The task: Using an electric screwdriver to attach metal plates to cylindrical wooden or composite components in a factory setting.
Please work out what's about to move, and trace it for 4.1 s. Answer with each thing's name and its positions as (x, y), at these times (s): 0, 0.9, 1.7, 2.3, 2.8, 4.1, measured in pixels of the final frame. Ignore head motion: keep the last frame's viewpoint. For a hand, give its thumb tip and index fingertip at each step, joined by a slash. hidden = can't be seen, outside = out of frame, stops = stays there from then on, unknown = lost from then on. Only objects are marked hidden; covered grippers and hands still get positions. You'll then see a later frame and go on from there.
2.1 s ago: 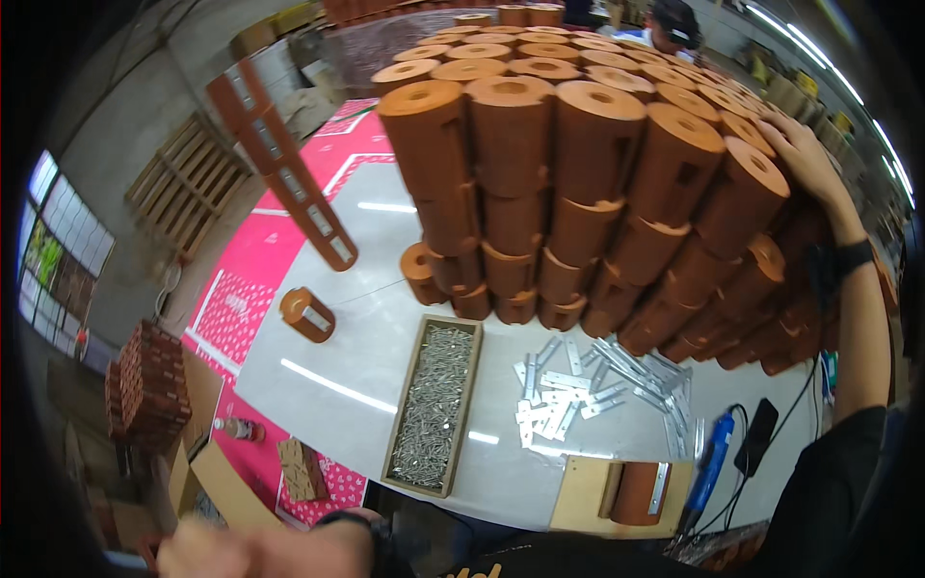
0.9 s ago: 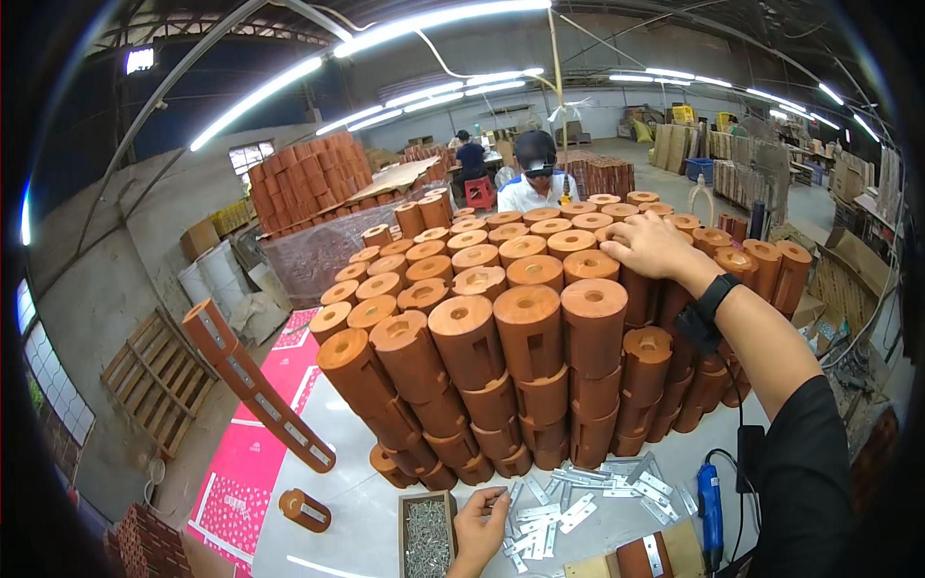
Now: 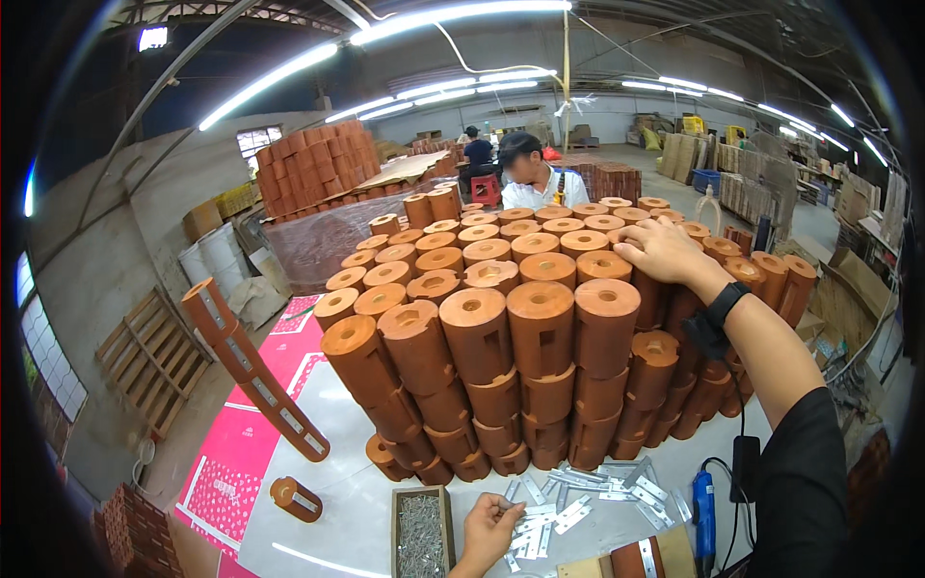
left hand: (517, 504)/(511, 502) (521, 514)/(528, 490) (519, 511)/(525, 494) (522, 513)/(519, 493) (514, 516)/(519, 493) (510, 488)/(502, 490)
right hand: (622, 248)/(624, 240) (629, 244)/(631, 237) (624, 247)/(625, 237) (622, 248)/(625, 240) (619, 248)/(623, 240) (816, 460)/(819, 433)

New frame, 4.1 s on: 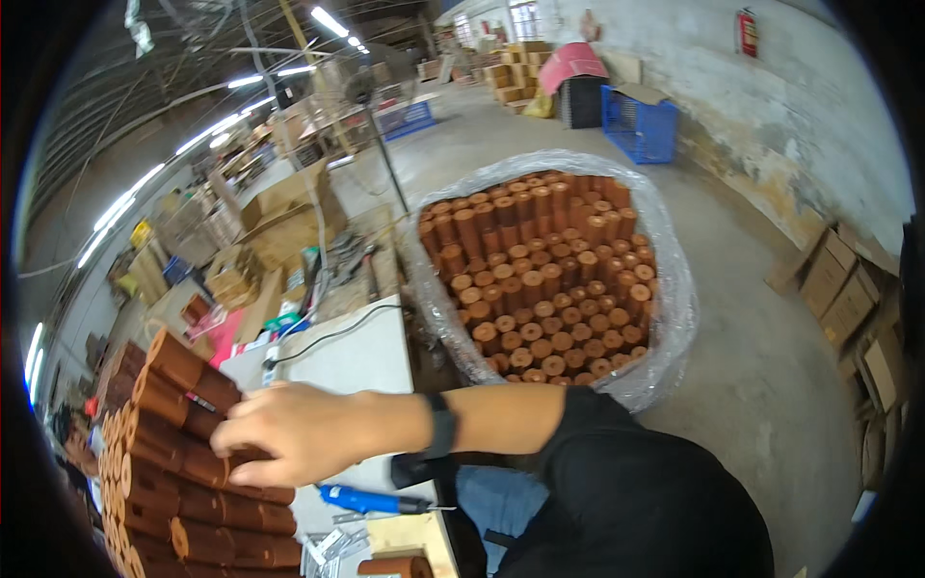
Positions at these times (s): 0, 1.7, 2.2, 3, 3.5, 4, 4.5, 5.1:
brown wooden cylinder with a center hole and side slot: hidden hidden hidden hidden hidden hidden (831, 244) (849, 165)
left hand: outside (695, 331)/(680, 338) (782, 283)/(772, 282) (832, 156)/(827, 153) (839, 198)/(833, 198) (843, 228)/(836, 229) (844, 212)/(837, 212) (854, 184)/(839, 172)
right hand: (245, 487)/(234, 459) (771, 333)/(764, 337) (845, 278)/(840, 284) (832, 254)/(831, 256) (835, 270)/(834, 276) (824, 274)/(821, 277) (836, 244)/(831, 245) (854, 171)/(847, 160)

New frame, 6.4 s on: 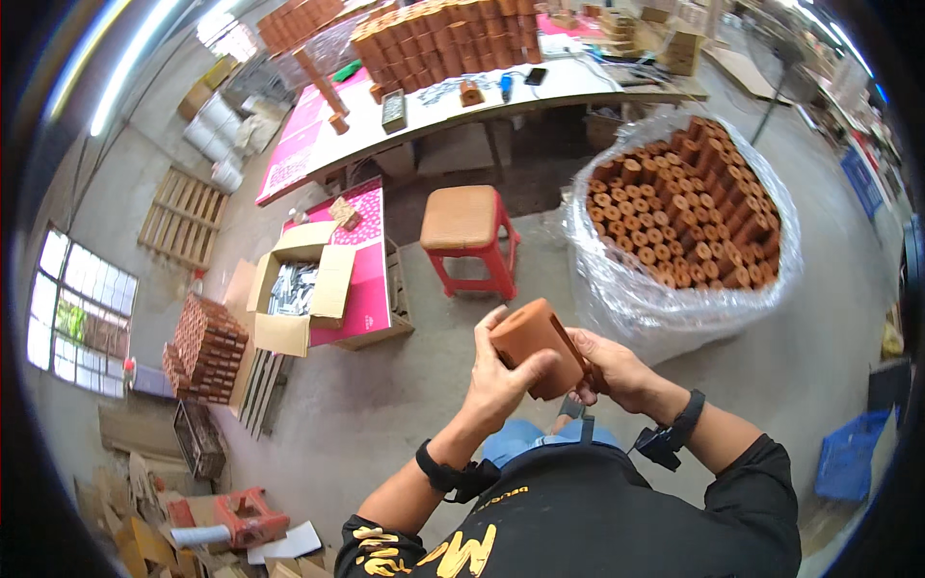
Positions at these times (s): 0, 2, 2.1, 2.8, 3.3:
brown wooden cylinder with a center hole and side slot: (538, 348) (461, 47) (460, 48) (443, 71) (377, 86)
left hand: (549, 355)/(510, 314) (466, 51)/(448, 36) (464, 52)/(447, 38) (448, 70)/(434, 74) (387, 87)/(368, 88)
right hand: (580, 330)/(553, 346) (479, 44)/(474, 47) (477, 44)/(473, 48) (497, 84)/(496, 84) (404, 103)/(403, 105)

